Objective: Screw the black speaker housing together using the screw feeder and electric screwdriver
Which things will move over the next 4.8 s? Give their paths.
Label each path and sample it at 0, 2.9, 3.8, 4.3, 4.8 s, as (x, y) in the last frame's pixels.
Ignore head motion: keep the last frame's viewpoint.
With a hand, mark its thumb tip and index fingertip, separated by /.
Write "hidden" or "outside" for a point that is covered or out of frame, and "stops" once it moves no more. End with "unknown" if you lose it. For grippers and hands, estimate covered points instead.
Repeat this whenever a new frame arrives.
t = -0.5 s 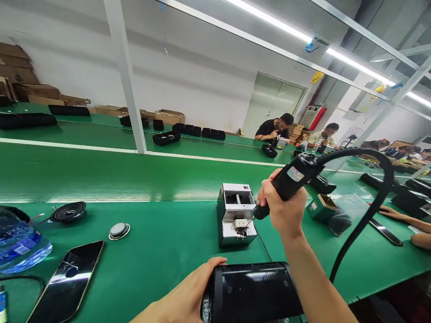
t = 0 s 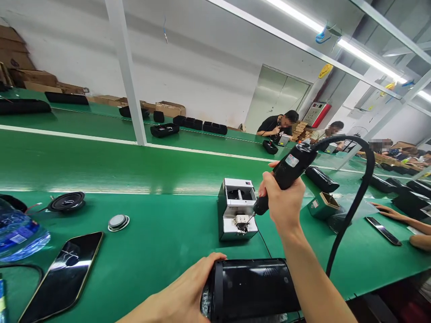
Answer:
black electric screwdriver: (286, 175) (331, 193) (295, 188) (327, 205) (291, 225)
left hand: outside/(226, 259) outside/(233, 268) stops
right hand: (264, 173)/(269, 168) (278, 188)/(288, 179) (267, 184)/(277, 181) (288, 200)/(299, 193) (264, 216)/(274, 216)

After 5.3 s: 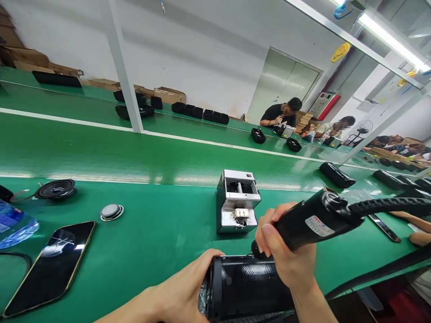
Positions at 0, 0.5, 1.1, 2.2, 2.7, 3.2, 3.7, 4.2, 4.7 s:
black electric screwdriver: (302, 227) (335, 190) (301, 176) (386, 216) (330, 230) (332, 231) (324, 228) (308, 187) (336, 192)
left hand: outside/(226, 264) outside/(227, 261) outside/(227, 259) outside/(225, 261) outside/(228, 266) outside/(228, 265) outside/(227, 265) outside/(226, 255) outside/(228, 262)
right hand: (261, 221)/(274, 224) (290, 180)/(307, 180) (271, 170)/(283, 168) (330, 201)/(346, 196) (292, 218)/(301, 225) (292, 223)/(302, 221) (291, 219)/(300, 219) (276, 177)/(288, 179) (295, 185)/(309, 181)

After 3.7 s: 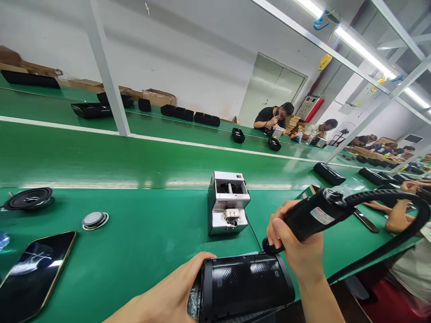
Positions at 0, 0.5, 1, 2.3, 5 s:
black electric screwdriver: (304, 222) (289, 185) (313, 188) (333, 223) hidden
left hand: outside/(218, 266) outside/(217, 257) outside/(220, 263) outside/(218, 264) unknown
right hand: (276, 215)/(284, 215) (261, 177)/(272, 178) (278, 184)/(290, 179) (302, 213)/(311, 217) unknown

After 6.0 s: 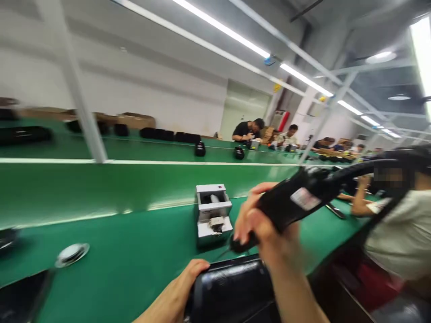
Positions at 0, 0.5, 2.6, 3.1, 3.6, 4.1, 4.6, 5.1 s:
black electric screwdriver: (281, 206) (242, 180) hidden hidden hidden (243, 179) (248, 181) (249, 184)
black speaker housing: (232, 291) (229, 291) (229, 293) (223, 272) (230, 286) stops
left hand: outside/(218, 267) outside/(206, 271) outside/(210, 272) (209, 308)/(212, 275) outside/(209, 273) outside/(209, 269) outside/(209, 271) outside/(209, 271)
right hand: (243, 210)/(247, 198) (223, 180)/(231, 178) unknown

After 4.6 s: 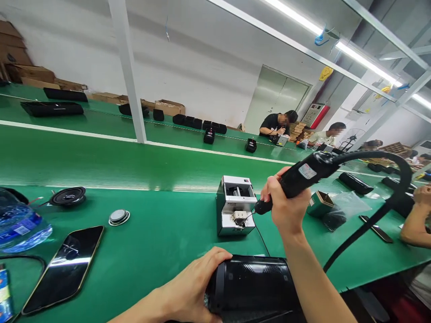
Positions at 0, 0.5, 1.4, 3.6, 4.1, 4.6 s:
black electric screwdriver: (295, 180) (297, 184) (339, 199) hidden hidden (322, 187)
right hand: (267, 177)/(278, 178) (268, 179)/(278, 180) (298, 194)/(313, 189) unknown

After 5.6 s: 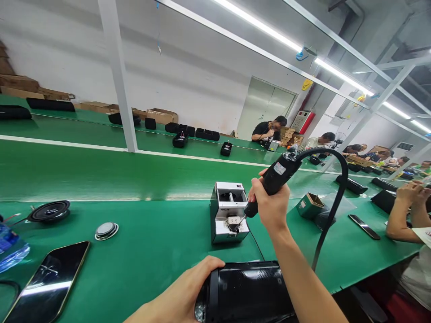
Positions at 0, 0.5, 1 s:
black electric screwdriver: (273, 180) (257, 176) (271, 181)
right hand: (252, 179)/(261, 177) (239, 181)/(244, 174) (250, 182)/(256, 178)

